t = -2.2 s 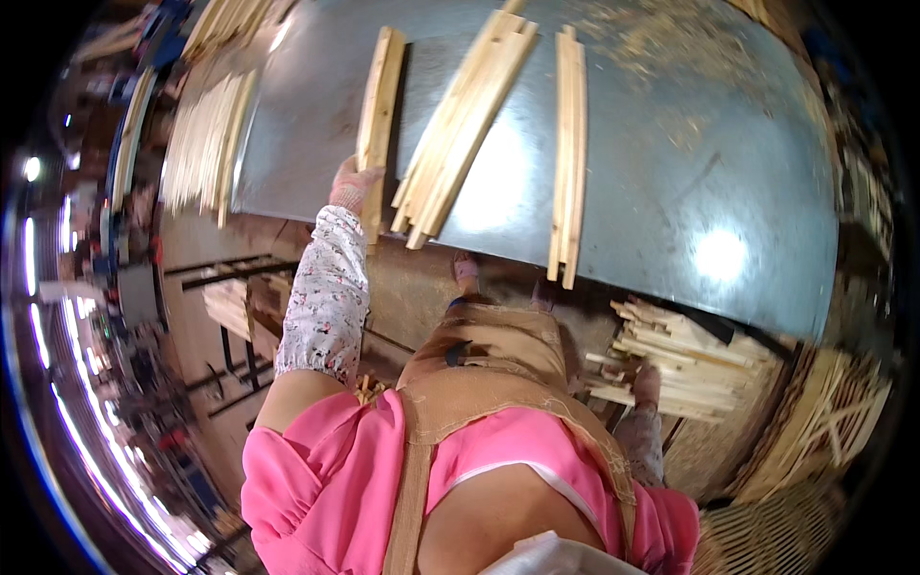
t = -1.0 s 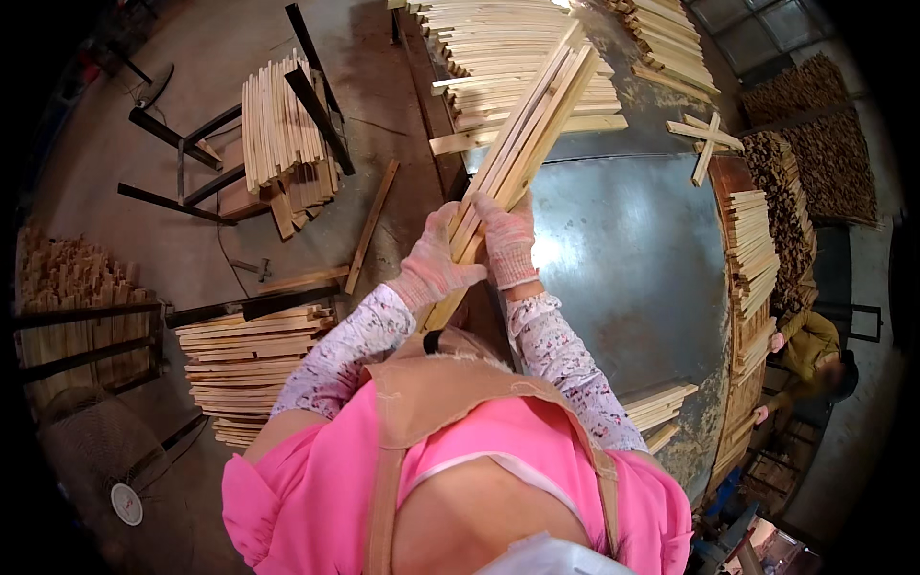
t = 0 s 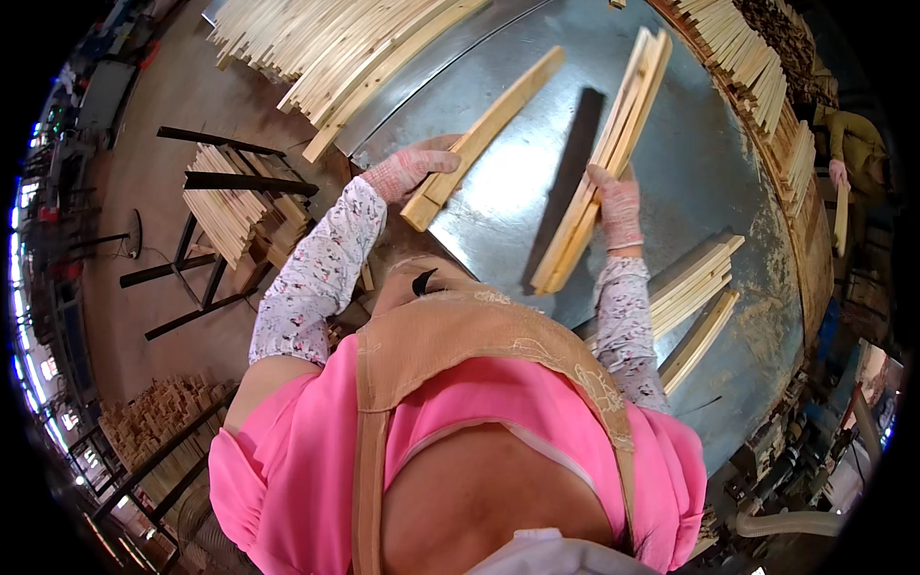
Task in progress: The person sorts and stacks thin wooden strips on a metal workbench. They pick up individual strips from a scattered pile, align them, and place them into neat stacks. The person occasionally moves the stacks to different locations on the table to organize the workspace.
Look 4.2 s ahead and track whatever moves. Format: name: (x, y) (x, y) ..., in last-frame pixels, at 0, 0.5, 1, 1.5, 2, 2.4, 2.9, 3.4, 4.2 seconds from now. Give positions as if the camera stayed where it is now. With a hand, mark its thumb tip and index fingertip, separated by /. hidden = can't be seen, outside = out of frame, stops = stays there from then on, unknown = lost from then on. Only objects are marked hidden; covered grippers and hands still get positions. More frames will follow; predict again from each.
small bundle of wooden strips: (607, 158) (571, 118) (190, 167) (229, 174) hidden hidden hidden hidden hidden
single flat wooden strip: (483, 135) (539, 145) (519, 166) (472, 146) (502, 197) (617, 279) (666, 360) (595, 478) hidden
wide bundle of wooden strips: (690, 285) (690, 285) (690, 285) (690, 285) (690, 285) (690, 285) (676, 315) (645, 275) (646, 299)
narrow bundle of wooden strips: (699, 339) (699, 339) (699, 339) (699, 339) (699, 339) (699, 339) (699, 339) (699, 339) (716, 390)
left hand: (459, 160)/(468, 142) (503, 198)/(483, 153) (243, 213)/(224, 210) (254, 191)/(240, 195) (320, 233)/(324, 228) (530, 299)/(536, 295) (637, 351)/(636, 339) (637, 324)/(650, 278) (669, 304)/(667, 310)
right hand: (591, 168)/(598, 157) (551, 119)/(560, 117) (531, 177)/(506, 140) (466, 167)/(489, 150) (488, 195)/(519, 198) (627, 273)/(637, 265) (628, 388)/(627, 380) (589, 471)/(586, 472) (645, 368)/(673, 364)

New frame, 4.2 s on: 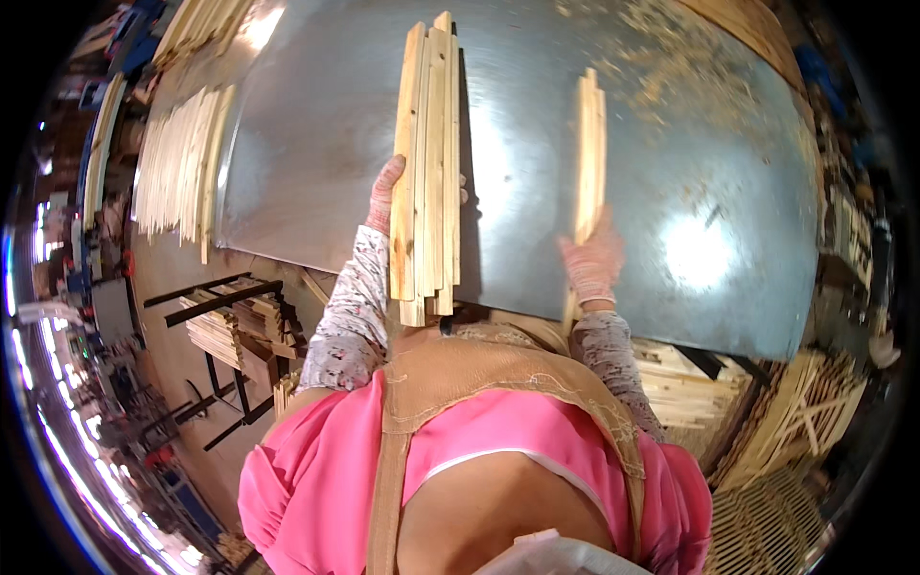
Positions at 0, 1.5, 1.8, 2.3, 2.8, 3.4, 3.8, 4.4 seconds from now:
wide bundle of wooden strips: (427, 170) (211, 166) (155, 180) hidden hidden hidden hidden hidden
narrow bundle of wooden strips: (589, 180) (246, 141) (181, 171) (152, 183) hidden hidden hidden hidden
large row of wooden strips: (181, 165) (181, 165) (181, 165) (181, 165) (181, 165) (181, 165) (181, 188) (180, 171)
left hand: (398, 153)/(456, 158) (207, 186)/(202, 178) (154, 202)/(145, 197) (142, 189)/(136, 182) (154, 190)/(145, 180) (181, 231)/(165, 226) (188, 226)/(190, 229) (198, 174)/(200, 166)
right hand: (567, 240)/(608, 211) (268, 156)/(279, 136) (196, 178)/(204, 172) (152, 187)/(162, 181) (157, 197)/(156, 194) (228, 171)/(243, 152) (224, 172)/(245, 155) (232, 157)/(251, 134)

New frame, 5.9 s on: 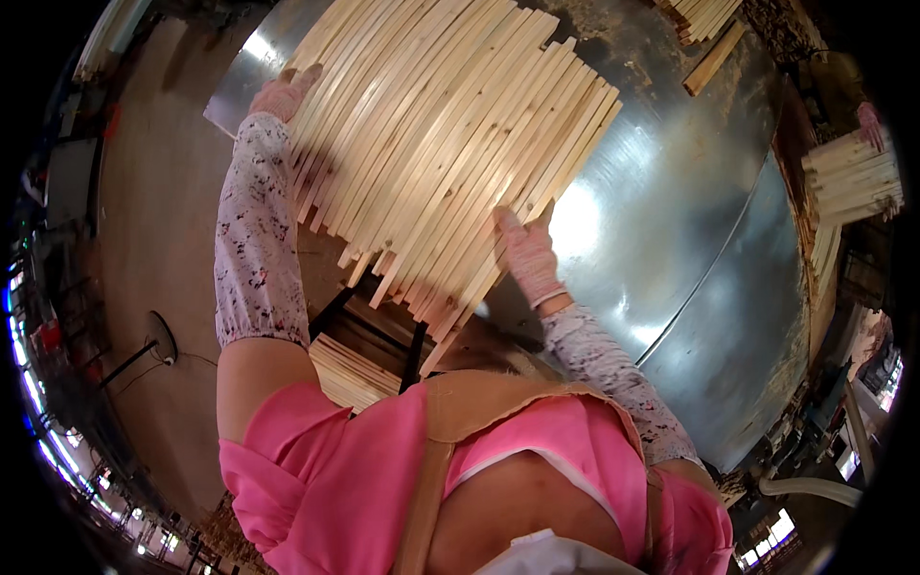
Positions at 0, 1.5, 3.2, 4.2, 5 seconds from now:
large row of wooden strips: (431, 151) (625, 298) hidden hidden hidden
large batch of uneven wooden strips: (674, 474) (674, 474) (689, 463) (679, 459) (677, 461)
left hand: (319, 69)/(290, 70) (660, 340)/(667, 310) (705, 462)/(710, 453) (672, 484)/(678, 481) (670, 485)/(673, 480)
right hand: (497, 208)/(543, 202) (635, 453)/(643, 438) (698, 460)/(688, 465) (662, 478)/(655, 476) (660, 485)/(655, 483)

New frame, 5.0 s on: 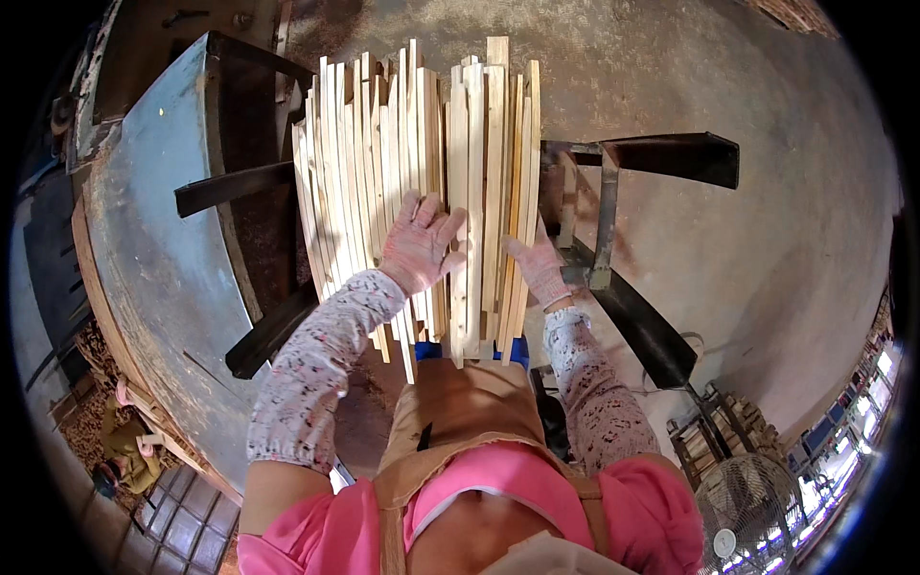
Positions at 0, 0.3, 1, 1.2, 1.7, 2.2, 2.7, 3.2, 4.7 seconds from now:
large batch of uneven wooden strips: (420, 201) (423, 190) (425, 186) (428, 184) (442, 189) (431, 187) (424, 191) (394, 190) (438, 175)
left hand: (468, 256)/(459, 214) (461, 250)/(454, 224) (470, 246)/(490, 212) (457, 235)/(481, 210) (475, 164)/(485, 177) (464, 253)/(471, 228) (458, 266)/(459, 241) (319, 207)/(298, 201) (319, 228)/(348, 221)
right hand: (500, 241)/(519, 210) (487, 244)/(502, 212) (510, 249)/(519, 225) (506, 249)/(516, 221) (516, 243)/(534, 209) (498, 247)/(514, 203) (481, 240)/(492, 204) (469, 228)/(500, 196) (528, 200)/(527, 187)

